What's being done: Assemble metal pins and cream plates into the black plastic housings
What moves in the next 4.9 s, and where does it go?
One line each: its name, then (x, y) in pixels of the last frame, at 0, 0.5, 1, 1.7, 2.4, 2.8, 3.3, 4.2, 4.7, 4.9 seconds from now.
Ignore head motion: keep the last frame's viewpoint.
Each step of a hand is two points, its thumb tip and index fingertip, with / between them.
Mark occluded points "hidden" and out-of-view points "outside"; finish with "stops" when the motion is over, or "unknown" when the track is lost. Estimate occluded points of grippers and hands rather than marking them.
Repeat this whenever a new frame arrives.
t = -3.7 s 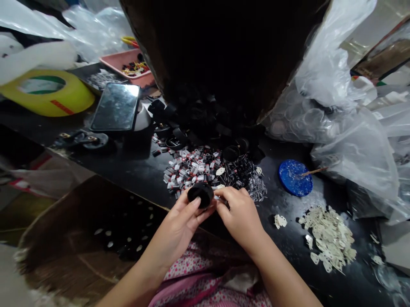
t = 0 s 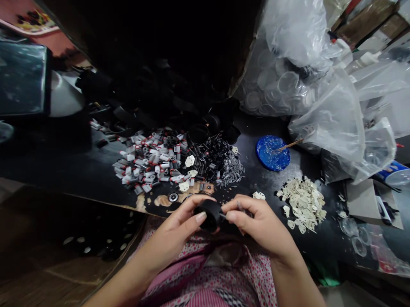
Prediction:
round black plastic housing: (209, 215) (179, 194) (191, 191) (198, 206) (198, 208) (187, 200) (187, 225) (199, 196) (213, 195) (213, 196)
small metal hand tool: (242, 210) (213, 187) (222, 196) (230, 208) (224, 214) (212, 205) (216, 225) (230, 201) (231, 204) (226, 205)
left hand: (207, 209)/(212, 201) (180, 191)/(185, 185) (191, 190)/(194, 181) (195, 199)/(202, 189) (196, 201)/(202, 193) (187, 196)/(190, 191) (186, 220)/(189, 205) (199, 193)/(202, 185) (213, 206)/(212, 194) (214, 206)/(213, 195)
right hand: (224, 213)/(220, 213) (209, 187)/(211, 188) (212, 194)/(208, 193) (208, 205)/(210, 205) (211, 209)/(207, 211) (215, 217)/(204, 204) (216, 225)/(205, 238) (219, 197)/(218, 200) (222, 197)/(218, 201) (223, 199)/(219, 204)

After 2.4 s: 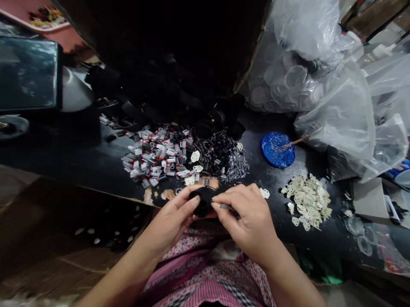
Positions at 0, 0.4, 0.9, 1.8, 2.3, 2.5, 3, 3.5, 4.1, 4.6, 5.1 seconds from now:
round black plastic housing: (203, 202) (193, 194) (193, 218) (204, 191) (218, 190) (218, 191) (219, 199) (218, 191) (228, 188) (225, 187) (222, 191)
small metal hand tool: (229, 208) (217, 200) (221, 219) (235, 196) (236, 199) (230, 200) (237, 206) (278, 196) (257, 205) (276, 197) (250, 205)
small cream plate: hidden hidden hidden hidden hidden hidden hidden (265, 190) (243, 198) (248, 200) hidden
small cream plate: hidden hidden hidden hidden hidden hidden hidden hidden hidden (266, 192) (236, 202)
left hand: (201, 195)/(207, 188) (192, 190)/(195, 186) (191, 214)/(194, 199) (204, 188)/(208, 180) (218, 201)/(216, 189) (219, 201)/(217, 190) (216, 203)/(217, 189) (214, 194)/(217, 184) (223, 192)/(227, 182) (221, 190)/(225, 182) (219, 196)/(225, 189)
right hand: (217, 203)/(212, 205) (220, 212)/(209, 198) (221, 219)/(211, 231) (224, 193)/(223, 195) (227, 192)/(223, 196) (228, 194)/(224, 199) (239, 200)/(234, 199) (266, 193)/(266, 196) (248, 202)/(247, 206) (271, 193)/(268, 193) (238, 202)/(241, 210)

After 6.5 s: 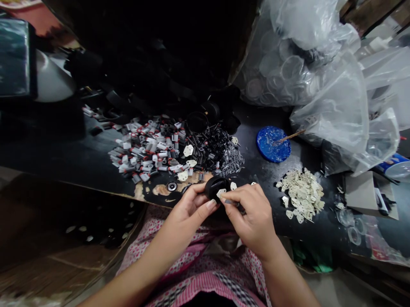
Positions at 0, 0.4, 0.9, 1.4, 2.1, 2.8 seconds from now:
round black plastic housing: (217, 188) (218, 189) (206, 200) hidden hidden hidden
round black plastic housing: hidden hidden hidden hidden (175, 180) (144, 169)
small metal hand tool: (233, 204) (232, 204) (220, 216) (242, 182) (214, 174) (188, 167)
small cream plate: (221, 194) (222, 194) (209, 200) hidden hidden hidden
left hand: (218, 197)/(216, 188) (218, 200)/(216, 189) (204, 202)/(200, 198) (79, 170)/(86, 156) (155, 189)/(158, 178) (141, 165)/(143, 158)
right hand: (227, 199)/(222, 201) (226, 199)/(221, 202) (209, 210)/(203, 216) (231, 185)/(222, 188) (184, 185)/(183, 181) (184, 168)/(186, 162)

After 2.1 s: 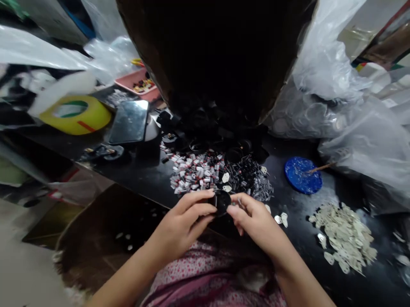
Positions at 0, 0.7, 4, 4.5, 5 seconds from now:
round black plastic housing: (220, 203) (197, 192) (211, 189) (215, 190) (220, 205)
small metal hand tool: (247, 201) (225, 192) hidden hidden hidden
left hand: (206, 210)/(209, 200) (196, 189)/(196, 183) (215, 187)/(214, 181) (219, 190)/(212, 184) (222, 204)/(219, 196)
right hand: (228, 208)/(224, 205) (222, 193)/(223, 187) unknown

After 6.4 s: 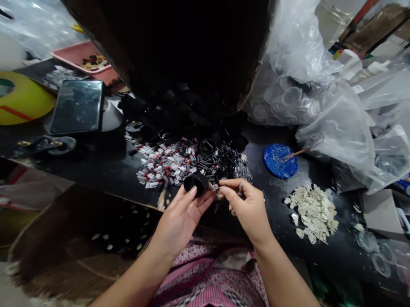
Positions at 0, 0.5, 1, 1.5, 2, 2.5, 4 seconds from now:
round black plastic housing: (195, 183) (200, 192) (215, 196) (211, 193) (228, 194) (231, 195) (208, 195)
small metal hand tool: (240, 190) (240, 195) (301, 169) (285, 164) (279, 174) (268, 190) (235, 203)
small grey and red insert: (215, 187) (218, 190) (285, 164) (279, 163) (269, 175) (245, 188) hidden
left hand: (198, 185)/(200, 180) (201, 192)/(199, 186) (217, 194)/(211, 186) (212, 190)/(208, 185) (227, 190)/(226, 184) (231, 193)/(232, 187) (210, 191)/(211, 185)
right hand: (220, 187)/(218, 184) (220, 191)/(219, 190) (289, 167)/(290, 168) (283, 163)/(282, 162) (274, 172)/(272, 178) (251, 189)/(251, 191) (226, 199)/(225, 199)

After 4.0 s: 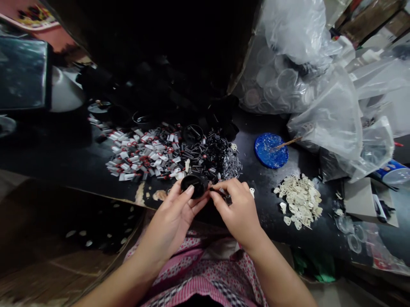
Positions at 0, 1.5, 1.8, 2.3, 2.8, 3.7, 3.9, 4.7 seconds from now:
round black plastic housing: (193, 187) (199, 199) (190, 193) (191, 201) (186, 188) (199, 192) (210, 189) (211, 191)
small metal hand tool: (224, 194) (226, 210) (215, 199) (213, 209) (221, 184) (227, 200) (229, 200) (264, 197)
left hand: (195, 182)/(197, 176) (201, 193)/(204, 187) (191, 188)/(193, 185) (192, 204)/(192, 194) (187, 185)/(188, 181) (200, 189)/(201, 181) (206, 196)/(205, 182) (209, 196)/(210, 187)
right hand: (213, 191)/(213, 191) (216, 201)/(209, 203) (220, 209)/(210, 196) (215, 215)/(206, 219) (224, 186)/(221, 186) (219, 196)/(217, 198) (220, 195)/(218, 199) (250, 193)/(244, 192)

